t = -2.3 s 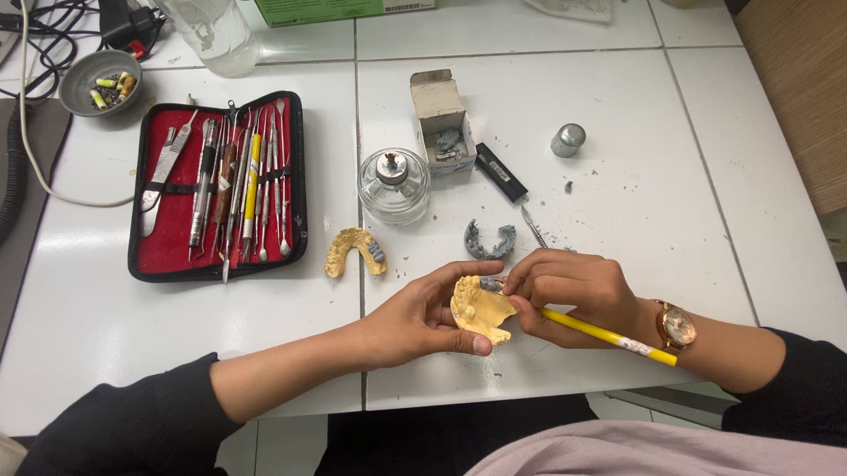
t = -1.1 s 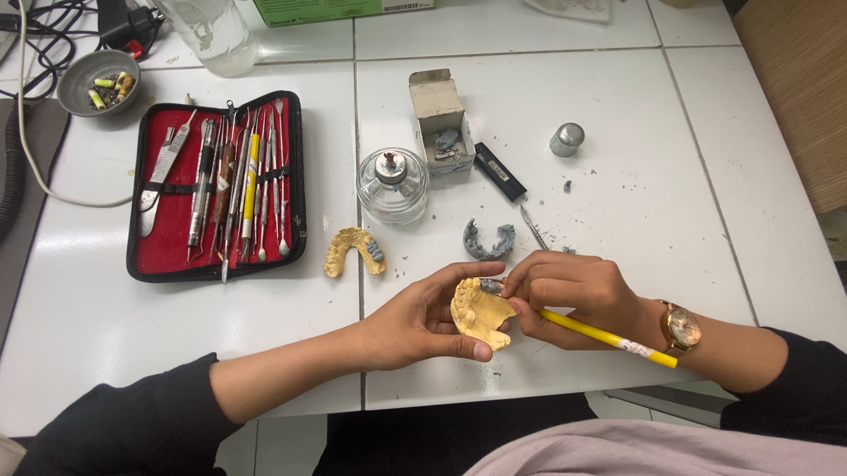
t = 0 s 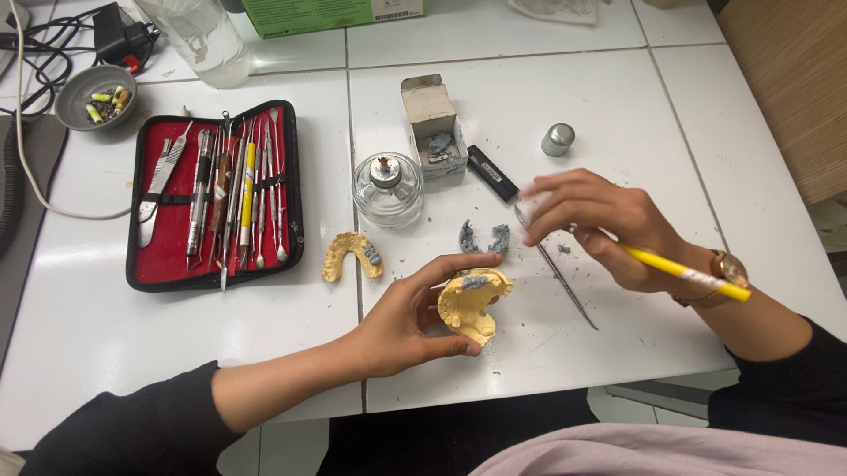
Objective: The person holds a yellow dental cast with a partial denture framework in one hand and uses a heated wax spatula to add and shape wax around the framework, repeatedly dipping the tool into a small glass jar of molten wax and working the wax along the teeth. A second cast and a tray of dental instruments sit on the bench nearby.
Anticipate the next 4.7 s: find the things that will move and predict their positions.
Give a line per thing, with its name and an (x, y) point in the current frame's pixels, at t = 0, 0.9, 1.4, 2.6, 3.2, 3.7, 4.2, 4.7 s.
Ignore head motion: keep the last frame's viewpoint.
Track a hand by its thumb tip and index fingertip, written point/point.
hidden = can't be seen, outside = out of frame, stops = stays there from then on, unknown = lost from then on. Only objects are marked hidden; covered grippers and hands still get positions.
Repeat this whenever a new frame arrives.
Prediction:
yellow dental cast with full palate: (470, 304) (471, 293) (471, 298) (468, 292) (472, 285) (467, 292) (452, 290) (459, 282)
yellow-handled craft knife: (662, 263) (572, 214) stops
thin steel wax carver: (556, 271) (556, 271) (562, 239) (557, 262) stops
left hand: (480, 358)/(494, 259) (480, 335)/(494, 255) (479, 337)/(497, 264) (473, 331)/(493, 257) (479, 324)/(498, 252) (470, 329)/(492, 259) (452, 329)/(478, 260) (460, 321)/(486, 251)
right hand: (576, 226)/(538, 237) (539, 264)/(554, 233) (551, 231)/(551, 225) (565, 186)/(563, 190) (529, 218)/(525, 216) (520, 219)/(515, 214) (555, 177)/(541, 178) (763, 340)/(702, 334)

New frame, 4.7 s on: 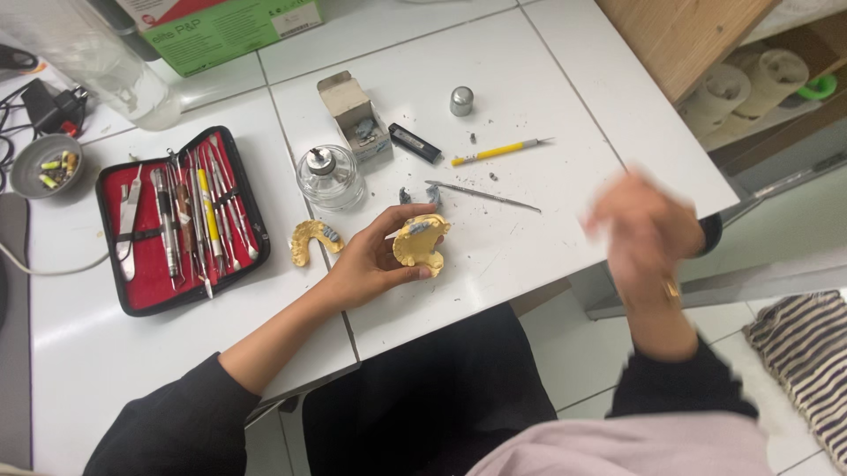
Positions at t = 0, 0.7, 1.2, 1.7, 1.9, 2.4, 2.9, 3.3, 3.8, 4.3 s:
yellow dental cast with full palate: (420, 243) (418, 251) (396, 303) (389, 328) (387, 336) (417, 263) (429, 253) (429, 277) (427, 288) (459, 259)
left hand: (429, 275)/(436, 210) (430, 282)/(433, 216) (403, 304)/(403, 266) (391, 314)/(389, 294) (400, 320)/(398, 299) (429, 292)/(426, 228) (442, 280)/(439, 217) (448, 301)/(435, 242) (446, 309)/(430, 252) (464, 291)/(475, 230)
right hand: (637, 205)/(604, 219) (529, 363)/(529, 378) unknown

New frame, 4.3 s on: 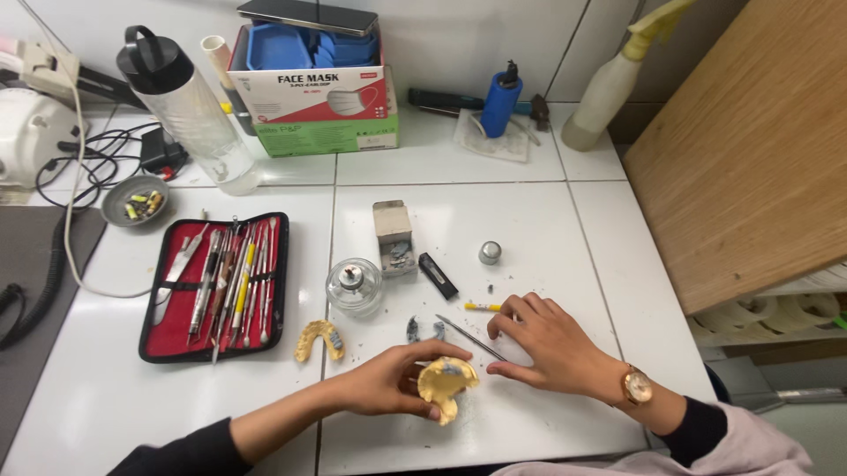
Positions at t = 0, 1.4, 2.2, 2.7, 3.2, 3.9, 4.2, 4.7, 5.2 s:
yellow dental cast with full palate: (445, 385) (443, 357) (444, 356) (447, 359) (447, 366) (438, 371) (440, 367) (453, 357) (445, 345)
thin steel wax carver: (487, 349) (487, 349) (488, 321) (494, 313) (505, 293) (502, 285) (512, 305) (557, 271) (520, 285)
left hand: (440, 421)/(470, 359) (436, 393)/(468, 329) (438, 392)/(470, 326) (441, 396)/(474, 331) (441, 400)/(474, 337) (432, 405)/(466, 342) (435, 401)/(466, 337) (451, 389)/(474, 326) (448, 373)/(461, 314)
right hand: (494, 372)/(500, 338) (479, 327)/(489, 323) (486, 309)/(495, 302) (502, 298)/(496, 297) (513, 290)/(499, 291) (493, 318)/(493, 279) (517, 308)/(507, 298) (552, 282)/(547, 277) (498, 310)/(501, 301)

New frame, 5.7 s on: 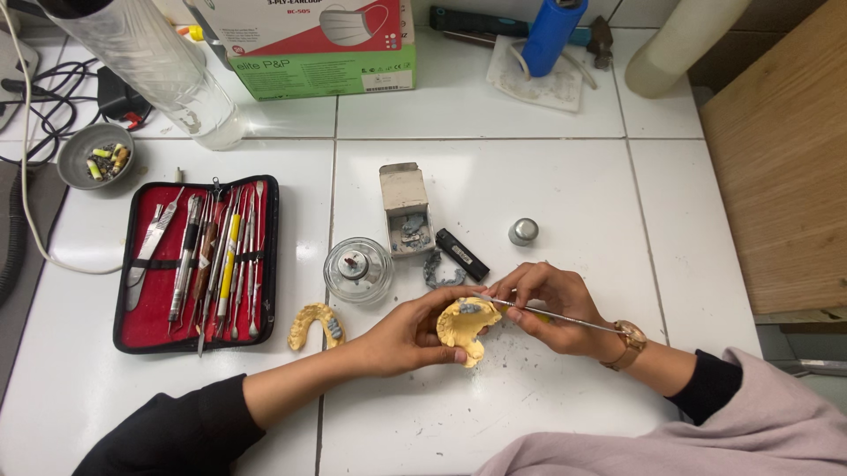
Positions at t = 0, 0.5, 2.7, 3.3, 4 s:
left hand: (466, 357)/(483, 288) (470, 359)/(467, 260) unknown
right hand: (511, 311)/(516, 303) (484, 316)/(504, 303) (490, 304)/(507, 295) (495, 310)/(519, 303) (497, 317)/(505, 304)

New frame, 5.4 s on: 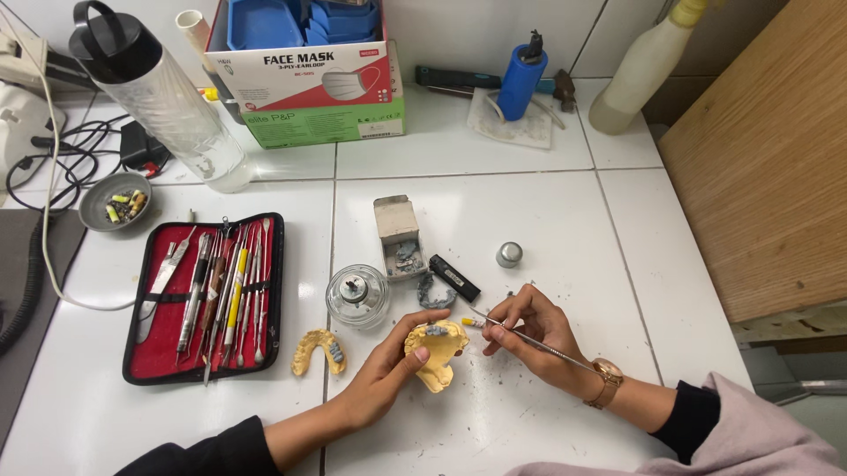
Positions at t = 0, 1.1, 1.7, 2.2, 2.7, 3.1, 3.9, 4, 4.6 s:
yellow dental cast with full palate: (434, 352) (451, 358) (453, 372) stops
thin steel wax carver: (536, 342) (544, 358) (542, 367) stops
left hand: (425, 349)/(444, 318) (442, 352)/(464, 313) (442, 357)/(469, 336) (442, 358)/(470, 340) stops
right hand: (498, 333)/(511, 324) (497, 349)/(506, 343) (499, 361)/(520, 361) stops

